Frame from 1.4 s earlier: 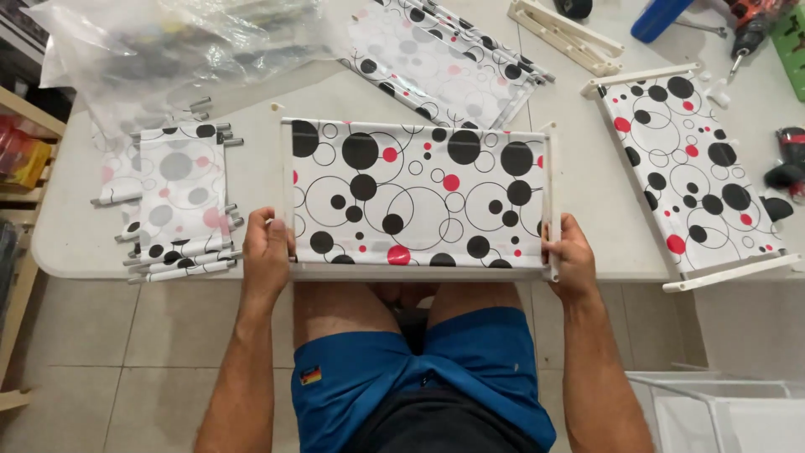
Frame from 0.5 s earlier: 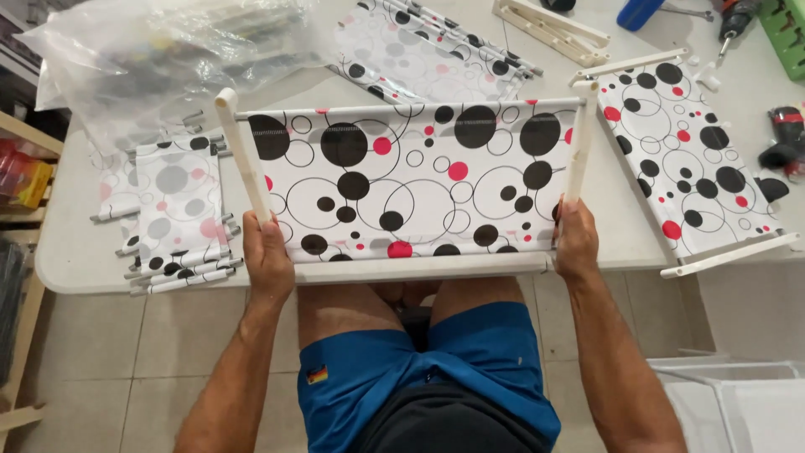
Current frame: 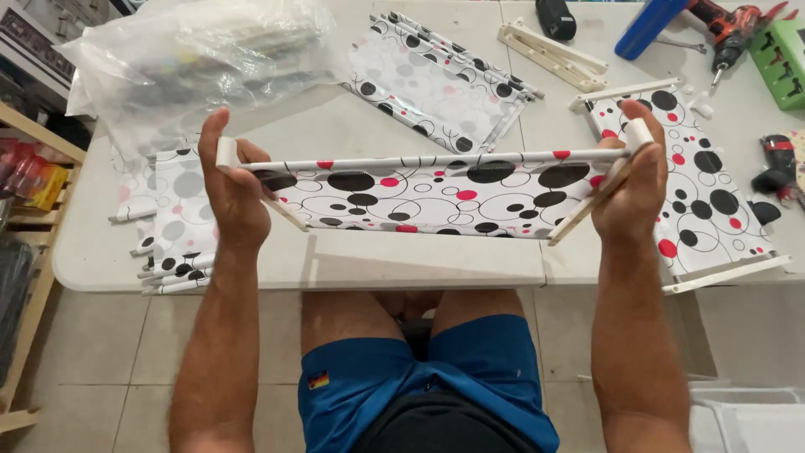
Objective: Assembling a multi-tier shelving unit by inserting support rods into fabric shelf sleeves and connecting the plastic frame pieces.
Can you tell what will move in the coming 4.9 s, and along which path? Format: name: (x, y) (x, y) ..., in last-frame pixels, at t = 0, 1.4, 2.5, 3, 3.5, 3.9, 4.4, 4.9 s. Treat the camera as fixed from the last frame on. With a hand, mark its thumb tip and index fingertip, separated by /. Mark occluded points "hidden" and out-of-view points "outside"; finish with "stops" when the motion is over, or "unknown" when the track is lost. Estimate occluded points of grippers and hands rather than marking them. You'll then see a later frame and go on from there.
assembled dotted fabric shelf: (430, 194) (439, 202) (429, 189) (736, 176) (698, 164) stops
dotted fabric sleeve with rods: (435, 86) (435, 86) (435, 86) (435, 86) (435, 86) (429, 85) (419, 98) (481, 85)
left hand: (235, 172)/(223, 112) (289, 208)/(305, 206) (306, 218)/(318, 232) (353, 241)/(356, 232) (377, 254)/(377, 249) (376, 257)/(375, 257) (373, 257)/(372, 256) (375, 254)/(372, 244)
right hand: (657, 146)/(622, 105) (577, 191)/(569, 173) (569, 220)/(570, 210) (746, 282)/(758, 269) (713, 237)/(773, 231) (456, 168)/(462, 141) (494, 92)/(490, 100) (657, 57)/(646, 42)

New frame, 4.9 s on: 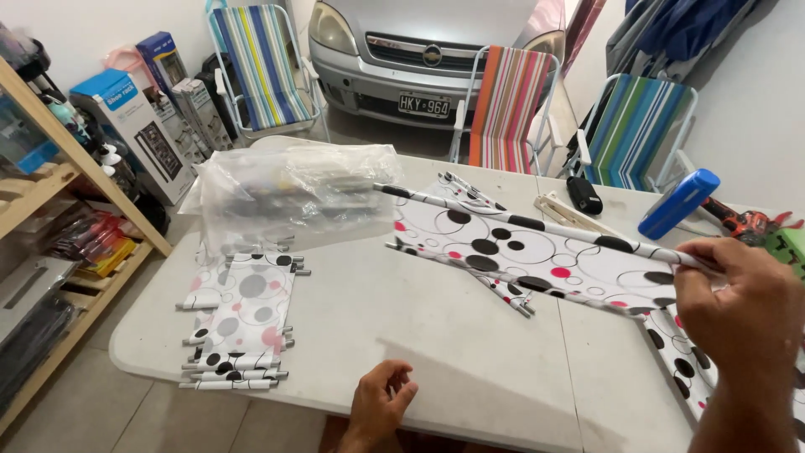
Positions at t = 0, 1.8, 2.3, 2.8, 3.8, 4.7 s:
dotted fabric sleeve with rods: (535, 252) hidden (404, 332) stops
white plastic frame piece: (576, 219) (564, 221) (580, 300) (504, 389) outside (538, 375)
white plastic frame piece: hidden (551, 225) (559, 322) (488, 387) (459, 243) (457, 234)
right hand: (691, 263)/(680, 249) (578, 227)/(576, 224) (562, 307)/(544, 294) (483, 406)/(476, 399) (584, 443)/(579, 407) (537, 339)/(539, 313)

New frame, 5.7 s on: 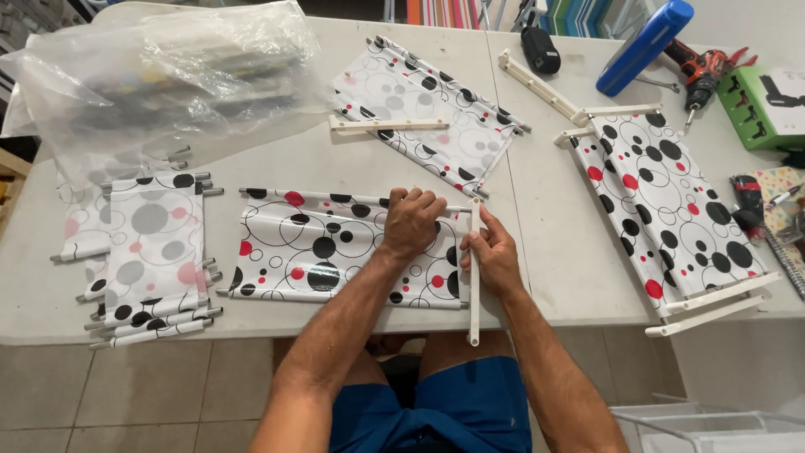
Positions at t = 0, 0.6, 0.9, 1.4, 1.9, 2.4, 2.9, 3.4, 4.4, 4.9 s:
dotted fabric sleeve with rods: (348, 248) (349, 250) (354, 245) (355, 249) (354, 259) (366, 252) (377, 253) (388, 254) (501, 160) (394, 242)
white plastic frame piece: (475, 272) (476, 271) (477, 265) (480, 274) (479, 273) (491, 269) (505, 260) (510, 276) (405, 270) (335, 244)
left hand: (438, 203)/(440, 214) (442, 204)/(446, 204) (456, 286)/(458, 281) (460, 324)/(453, 320) (475, 320)/(467, 320) (488, 329)/(482, 329) (494, 323)/(488, 326) (434, 318)/(432, 316) (351, 224)/(347, 220) (327, 172)/(340, 174)
right hand: (475, 235)/(480, 205) (465, 241)/(481, 201) (464, 250)/(490, 214) (479, 307)/(482, 283) (478, 284)/(470, 273) (491, 283)/(478, 270) (501, 285)/(493, 273) (503, 294)/(497, 285) (489, 251)/(495, 243) (387, 349)/(375, 320)

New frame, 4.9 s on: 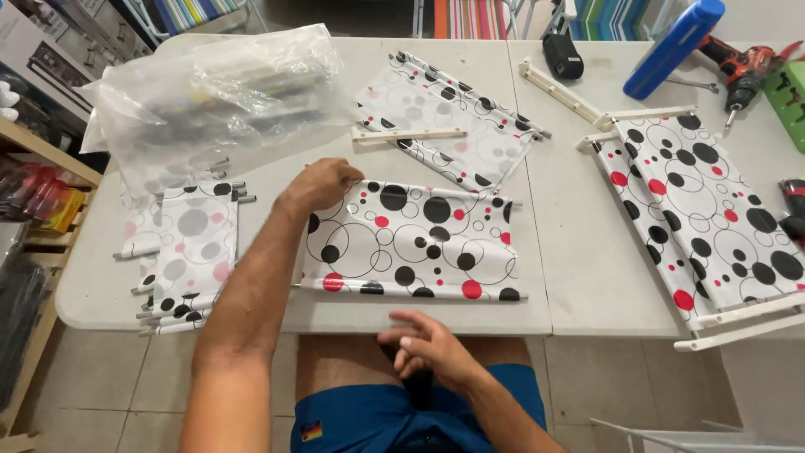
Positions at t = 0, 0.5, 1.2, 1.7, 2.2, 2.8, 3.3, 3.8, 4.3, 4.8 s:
dotted fabric sleeve with rods: (411, 242) (411, 236) (411, 236) (411, 236) (409, 238) (403, 239) (402, 240) (398, 230) (393, 235) (386, 237)
white plastic frame piece: (346, 243) (281, 224) stops
white plastic frame piece: (409, 133) (419, 127) (574, 265) (568, 258) (543, 256) (542, 253) (532, 254) (520, 248) stops
left hand: (351, 176)/(363, 178) (376, 135)/(376, 137) (523, 417)/(519, 411) outside (478, 196)/(484, 188) (483, 189)/(486, 196) (482, 187)/(485, 200) (498, 291)/(504, 286) (502, 297)/(506, 294) (505, 297)/(500, 292)
right hand: (401, 343)/(393, 316) (518, 296)/(515, 292) (575, 250)/(565, 242) (573, 245)/(567, 233) (536, 241)/(548, 210) (539, 226)/(534, 197) (527, 229)/(530, 195) (524, 251)/(538, 237) (522, 273)/(524, 251) (522, 268)/(526, 250)

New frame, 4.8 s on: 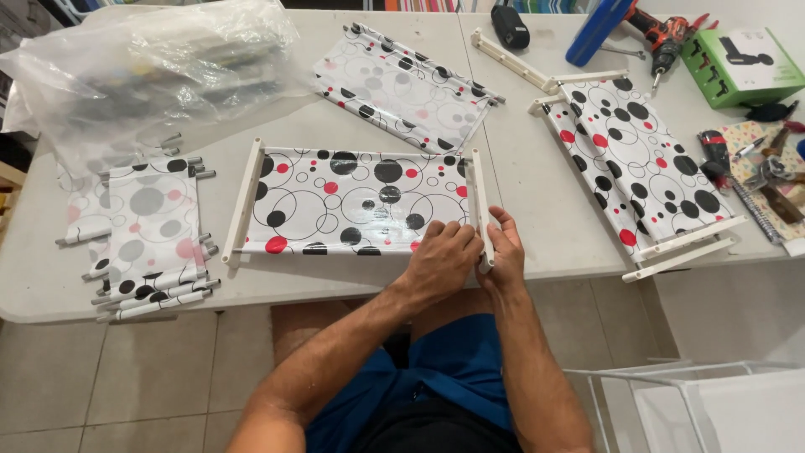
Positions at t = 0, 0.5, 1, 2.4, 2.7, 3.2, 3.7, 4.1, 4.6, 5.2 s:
dotted fabric sleeve with rods: (358, 203) (358, 203) (356, 207) (408, 200) (409, 203) (431, 213) (415, 232) (415, 241) (408, 244) (663, 169)
white plastic frame piece: (243, 201) (243, 201) (243, 201) (257, 196) (249, 200) (247, 207) (227, 255) (232, 266) (275, 272) (586, 85)
white plastic frame piece: (482, 208) (480, 208) (478, 209) (545, 188) (558, 179) (594, 196) (568, 243) (568, 238) (553, 208) (739, 246)
left hand: (477, 251)/(472, 248) (475, 250)/(469, 251) (477, 254)/(469, 254) (269, 233)/(255, 201) (261, 235)/(262, 212) (242, 179)/(232, 139) (173, 163)/(203, 138) (174, 189)/(204, 198) (244, 212)/(243, 178) (379, 213)/(383, 199)
right hand: (490, 224)/(492, 207) (489, 224)/(493, 209) (485, 228)/(491, 220) (541, 212)/(528, 216) (555, 217)/(539, 236) (605, 153)/(633, 121) (641, 148)/(603, 158) (634, 152)/(607, 176) (545, 257)/(538, 251) (723, 249)/(738, 252)

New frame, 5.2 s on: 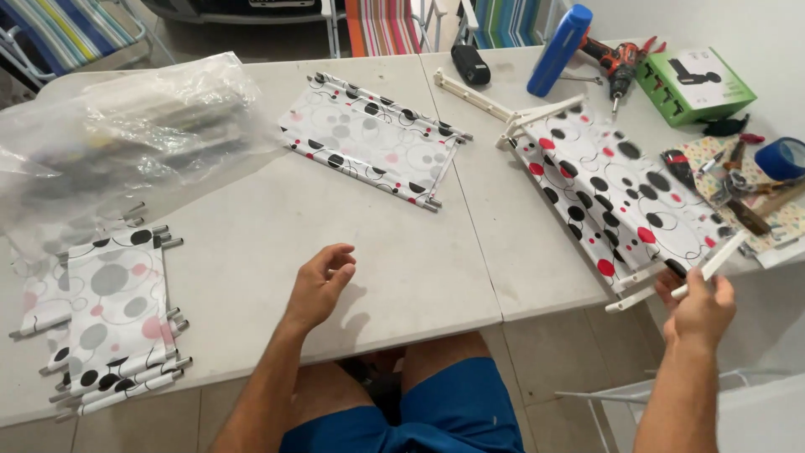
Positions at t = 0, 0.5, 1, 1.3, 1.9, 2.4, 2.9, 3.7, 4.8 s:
dotted fabric sleeve with rods: (371, 141) (365, 125) (365, 137) (370, 142) (363, 111) (306, 319) (315, 281) (310, 280) (307, 281)
white plastic frame piece: (475, 97) (475, 97) (464, 90) (456, 90) (581, 78) (524, 248) (449, 266) (461, 271) (447, 274)
clear plastic bag: (132, 145) (132, 145) (132, 145) (162, 176) (129, 181) stops
left hand: (350, 267)/(353, 250) (381, 189)/(392, 173) (397, 191)/(397, 194) (412, 183)/(414, 185) (377, 101)/(370, 99) (368, 235)/(371, 236) (368, 223)/(366, 225) (367, 222)/(365, 233) (368, 225)/(370, 236)
right hand: (696, 270)/(710, 271) (492, 153)/(498, 144) (476, 104)/(480, 93) (469, 92)/(473, 93) (590, 88)/(574, 68) (514, 245)/(515, 243) (439, 243)/(440, 216) (450, 245)/(440, 218) (438, 254)/(437, 216)

